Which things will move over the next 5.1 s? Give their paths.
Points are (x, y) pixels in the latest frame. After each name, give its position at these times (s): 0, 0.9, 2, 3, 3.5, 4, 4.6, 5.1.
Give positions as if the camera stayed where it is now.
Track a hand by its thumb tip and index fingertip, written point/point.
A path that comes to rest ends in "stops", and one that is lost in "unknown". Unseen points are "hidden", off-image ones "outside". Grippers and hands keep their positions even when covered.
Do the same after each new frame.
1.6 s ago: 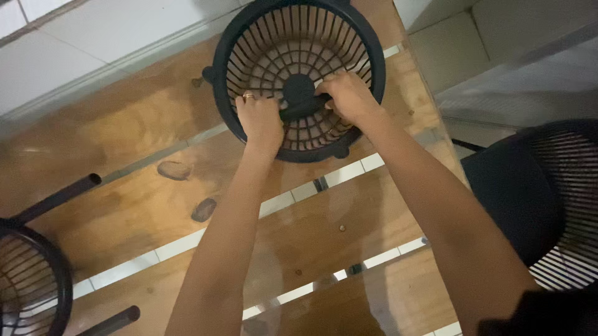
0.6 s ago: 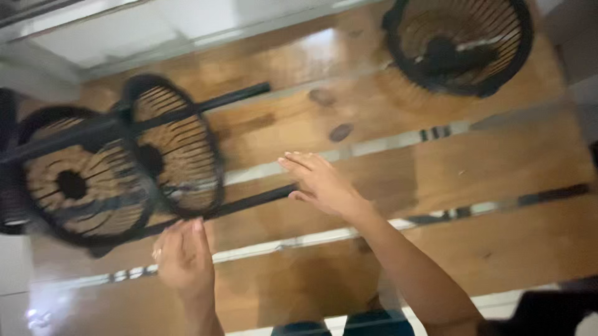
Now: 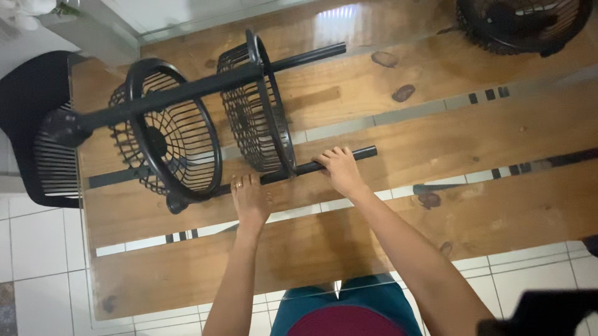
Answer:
black tiered basket rack: (201, 131) (246, 120) (257, 116) (254, 122) (250, 123) (250, 121) (248, 126) (242, 128)
black plastic tube: (336, 161) (398, 152) (408, 74) (401, 91) (400, 88) (400, 99) (483, 75) (461, 91)
black plastic tube: (306, 58) (355, 117) (382, 139) (374, 146) (377, 146) (371, 146) (376, 150) (377, 146)
left hand: (267, 193)/(254, 172) (308, 180)/(291, 165) (307, 116)/(294, 98) (352, 136)/(306, 106) (343, 122)/(311, 109) (344, 127)/(309, 113) (346, 130)/(310, 108) (349, 123)/(314, 87)
right hand: (322, 172)/(314, 159) (374, 166)/(363, 147) (475, 113)/(478, 65) (373, 111)/(388, 84) (376, 105)/(396, 86) (381, 113)/(391, 99) (471, 85)/(476, 72) (442, 107)/(446, 87)

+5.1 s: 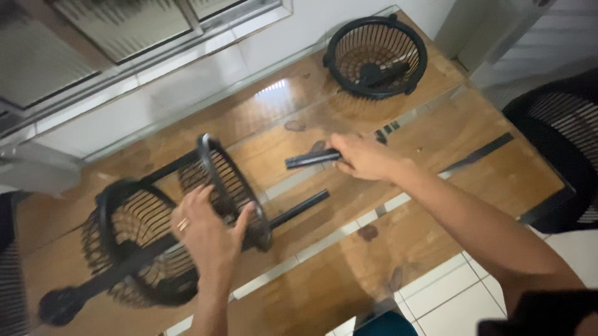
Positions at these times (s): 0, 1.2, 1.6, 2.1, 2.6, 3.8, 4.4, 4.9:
black tiered basket rack: (173, 229) (187, 261) (187, 261) (187, 261) (171, 223) (170, 222) (157, 235) (162, 232)
black plastic tube: (336, 152) (369, 79) (364, 73) (370, 70) stops
black plastic tube: (299, 209) (294, 230) (294, 230) (294, 230) (297, 207) (309, 221) (275, 173) (276, 167)
left hand: (251, 206)/(207, 188) (351, 93)/(351, 87) (371, 105)/(373, 92) (348, 175)/(338, 164) (215, 281)/(209, 270) (245, 267)/(237, 250) (207, 226)/(197, 211) (204, 225)/(195, 209)
right hand: (335, 164)/(331, 148) (366, 89)/(359, 82) (366, 81)/(357, 72) (340, 126)/(329, 120) (264, 260)/(251, 223) (219, 201)/(225, 181) (231, 220)/(209, 198) (267, 231)/(242, 196)

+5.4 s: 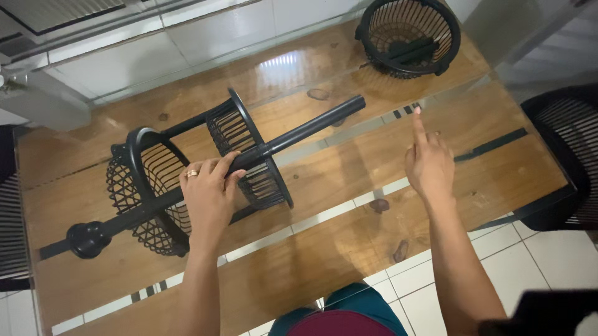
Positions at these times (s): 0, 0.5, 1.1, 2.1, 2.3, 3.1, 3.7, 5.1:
black tiered basket rack: (192, 177) (194, 172) (194, 175) (198, 173) (198, 173) (184, 175) (186, 172) (181, 222)
black plastic tube: (316, 125) (316, 130) (316, 136) (324, 128) (325, 129) (347, 126) (346, 128) (409, 69)
left hand: (243, 169)/(234, 153) (242, 171)/(236, 154) (279, 169)/(243, 158) (285, 166)/(251, 154) (283, 165)/(250, 156) (270, 167)/(234, 157) (273, 172)/(236, 156) (389, 78)/(386, 70)
right hand: (414, 150)/(420, 109) (365, 138)/(369, 99) (327, 136)/(335, 119) (294, 148)/(294, 138) (294, 150)/(295, 136) (313, 152)/(312, 133) (319, 144)/(318, 133) (430, 70)/(429, 55)

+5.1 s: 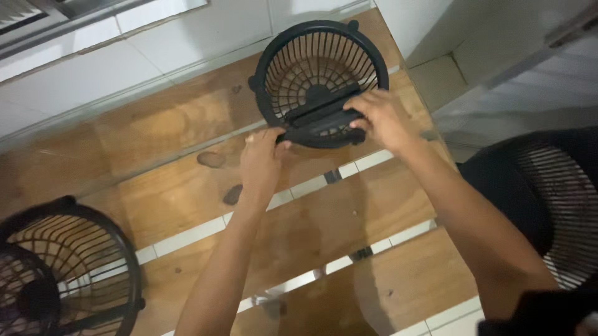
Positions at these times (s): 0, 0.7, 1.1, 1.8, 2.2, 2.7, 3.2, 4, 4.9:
black tiered basket rack: (61, 275) (61, 275) (61, 275) (61, 275) (61, 275) (52, 246) (99, 233) (117, 224) (120, 216)
black plastic tube: (320, 124) (311, 96) stops
left hand: (287, 141)/(281, 131) (283, 107)/(278, 106) (288, 109)/(282, 106) (268, 285)/(231, 241) outside outside (65, 308)/(41, 292) (77, 311)/(53, 295) (133, 286)/(105, 266)
right hand: (349, 125)/(346, 107) (343, 85)/(333, 79) (340, 89)/(327, 81) (295, 162)/(294, 119) (202, 303)/(209, 260) outside/(50, 332) (132, 329)/(122, 283) (250, 274)/(277, 230) (156, 263)/(171, 247)

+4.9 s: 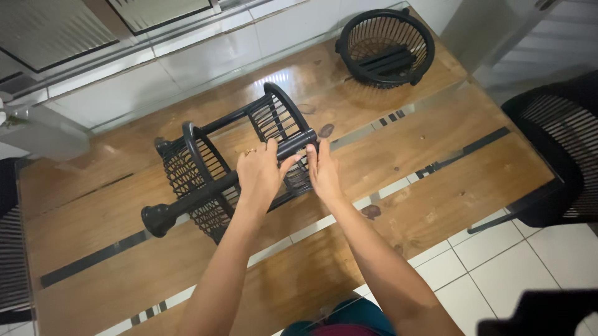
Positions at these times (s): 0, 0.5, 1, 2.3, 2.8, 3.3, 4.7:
left hand: (300, 157)/(276, 150) (302, 151)/(275, 151) (302, 148)/(275, 149) (305, 148)/(278, 150) (302, 145)/(276, 149) (306, 149)/(282, 148) (305, 140)/(284, 138)
right hand: (310, 145)/(313, 141) (312, 142)/(314, 144) (316, 143)/(314, 140) (320, 150)/(318, 141) (319, 142)/(319, 135) (316, 140)/(320, 140) (317, 130)/(317, 124)

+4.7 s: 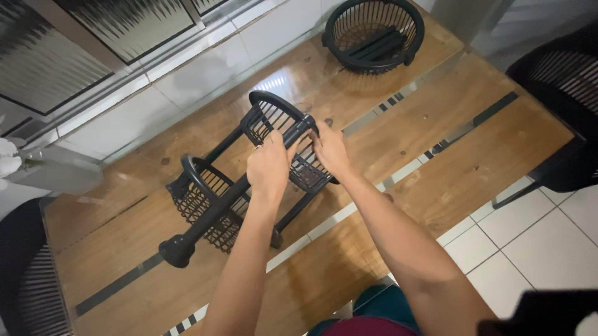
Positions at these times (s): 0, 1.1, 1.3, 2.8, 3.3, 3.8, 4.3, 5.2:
black tiered basket rack: (245, 177) (239, 188) (237, 190) (242, 201) (242, 200) (244, 199) (244, 198) (244, 191)
left hand: (298, 141)/(277, 142) (313, 228)/(304, 218) (315, 229)/(304, 218) (274, 169)/(252, 182) (274, 167)/(254, 179) (279, 164)/(261, 170) (291, 158)/(270, 167) (296, 164)/(275, 170)
right hand: (311, 129)/(310, 123) (309, 167)/(308, 146) (300, 162)/(298, 149) (333, 134)/(339, 96) (309, 156)/(318, 155) (304, 154)/(310, 159) (310, 152)/(308, 151) (321, 129)/(322, 140)

